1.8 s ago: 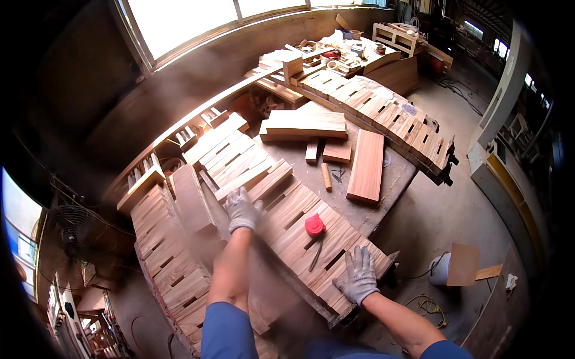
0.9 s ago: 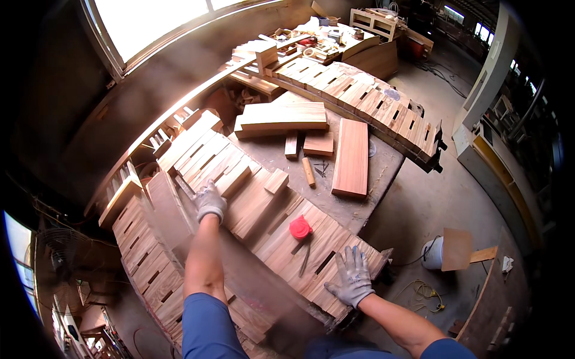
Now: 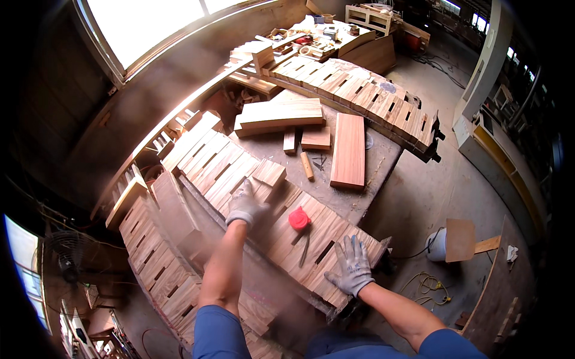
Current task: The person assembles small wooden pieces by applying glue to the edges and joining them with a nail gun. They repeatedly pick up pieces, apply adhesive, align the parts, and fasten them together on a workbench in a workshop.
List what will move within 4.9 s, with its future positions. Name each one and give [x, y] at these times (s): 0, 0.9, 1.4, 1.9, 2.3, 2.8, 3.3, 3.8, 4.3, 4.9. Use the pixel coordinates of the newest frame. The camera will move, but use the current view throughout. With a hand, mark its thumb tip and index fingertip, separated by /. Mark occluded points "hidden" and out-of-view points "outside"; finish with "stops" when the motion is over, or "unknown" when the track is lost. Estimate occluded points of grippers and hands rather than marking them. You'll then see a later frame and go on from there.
short wooden bar: [263, 188] [272, 282] [277, 283] [279, 290] hidden hidden hidden hidden hidden hidden
short wooden bar: [252, 182] [261, 291] [266, 290] hidden hidden hidden hidden hidden hidden hidden
left hand: [269, 206]/[245, 182] [275, 288]/[248, 285] [278, 280]/[273, 273] [278, 279]/[270, 272] [274, 277]/[268, 270] [331, 296]/[327, 289] [418, 355]/[419, 350] outside/[429, 357] [448, 350]/[448, 347] [461, 340]/[471, 328]

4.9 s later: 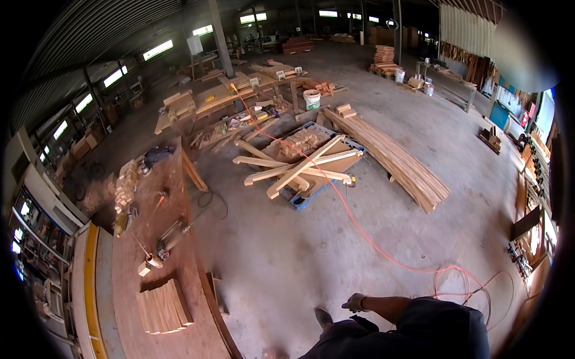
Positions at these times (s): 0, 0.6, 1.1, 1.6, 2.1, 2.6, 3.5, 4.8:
left hand: outside outside outside outside outside outside outside [226, 348]/[221, 354]
right hand: [340, 307]/[349, 311] [335, 307]/[345, 306] [321, 310]/[329, 306] [320, 309]/[329, 306] [323, 308]/[332, 304] [322, 307]/[331, 303] [327, 302]/[337, 301] [267, 267]/[275, 268]

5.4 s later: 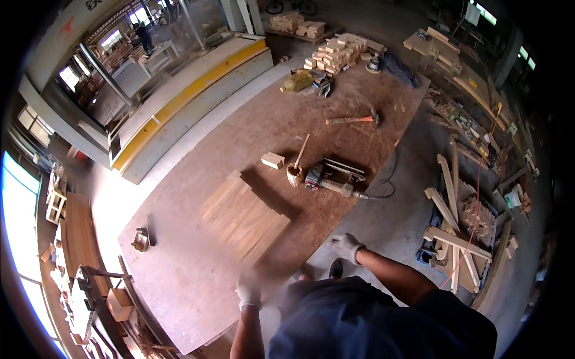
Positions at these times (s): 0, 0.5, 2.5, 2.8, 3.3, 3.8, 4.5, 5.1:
left hand: [256, 275]/[241, 271] [253, 262]/[248, 259] [335, 304]/[336, 302] [341, 316]/[341, 314] [373, 310]/[373, 309] [411, 290]/[410, 289] [420, 319]/[417, 318] [453, 267]/[451, 268]
right hand: [326, 244]/[331, 244] [282, 234]/[291, 218] outside outside outside outside [467, 333]/[464, 335] [477, 320]/[474, 324]

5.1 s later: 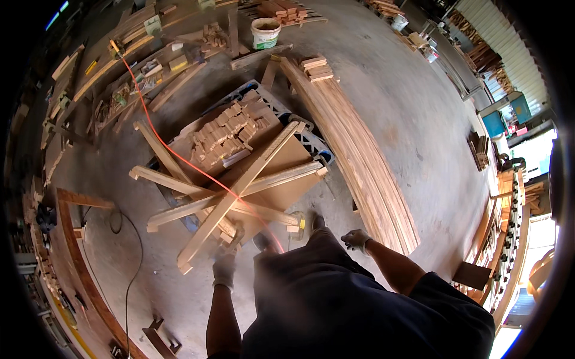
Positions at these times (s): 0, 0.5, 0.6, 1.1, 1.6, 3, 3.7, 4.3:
small bunch of wooden blocks: hidden hidden hidden hidden hidden [252, 142] [263, 190] [262, 187]
left hand: [230, 256]/[231, 256] [267, 270]/[265, 273] [271, 270]/[270, 275] [283, 279]/[283, 282] [286, 235]/[284, 235] [277, 188]/[271, 188] [264, 187]/[265, 188] [264, 185]/[265, 185]
right hand: [341, 238]/[343, 242] [315, 210]/[320, 207] [319, 210]/[325, 206] [345, 230]/[347, 230] [314, 230]/[317, 229] [255, 144]/[256, 146] [246, 137]/[254, 119] [248, 146]/[257, 126]

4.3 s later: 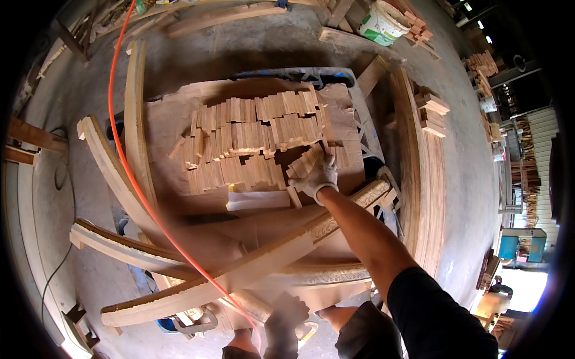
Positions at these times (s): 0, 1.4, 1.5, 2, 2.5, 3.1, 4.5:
small bunch of wooden blocks: [287, 303] [292, 303] [291, 303] [290, 303] [300, 306] outside outside
stack of small wooden pieces: [306, 162] [302, 162] [302, 163] [300, 164] [316, 170] [353, 355] hidden
left hand: [295, 305]/[295, 297] [300, 307]/[301, 300] [301, 307]/[301, 300] [301, 308]/[302, 302] [310, 310]/[311, 303] outside outside
right hand: [291, 182]/[325, 152] [288, 173]/[322, 144] [288, 173]/[323, 145] [288, 177]/[316, 142] [308, 174]/[327, 150] [366, 355]/[347, 339] unknown

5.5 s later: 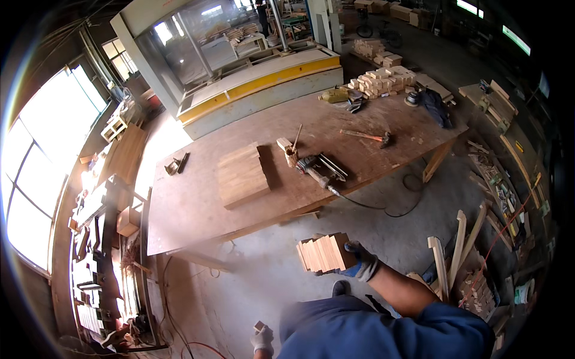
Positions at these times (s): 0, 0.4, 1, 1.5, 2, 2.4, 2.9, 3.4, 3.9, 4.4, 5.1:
small bunch of wooden blocks: [260, 327] [235, 265] [212, 213] [214, 214] hidden hidden hidden hidden hidden hidden hidden
stack of small wooden pieces: [325, 253] [287, 197] [247, 153] [255, 146] [268, 147] [265, 140] [265, 140] [265, 140] [265, 140] [265, 140] [275, 152]
row of long wooden slats: [243, 175] [243, 175] [243, 175] [243, 175] [243, 175] [248, 178] [245, 178] [245, 181] [242, 180] [238, 186] [239, 189]
left hand: [266, 326]/[265, 326] [241, 267]/[241, 267] [216, 217]/[218, 219] [212, 206]/[202, 203] [228, 184]/[220, 179] [232, 194]/[223, 187] [234, 198]/[223, 189] [229, 201]/[217, 193] stops
right hand: [348, 245]/[317, 239] [318, 198]/[294, 197] [271, 162]/[269, 163] [261, 168]/[271, 146] [273, 172]/[277, 150] [269, 190]/[280, 185] [257, 192]/[272, 174] [252, 193]/[262, 178] [256, 160]/[266, 145] [245, 171]/[253, 162] [282, 177]/[288, 165]

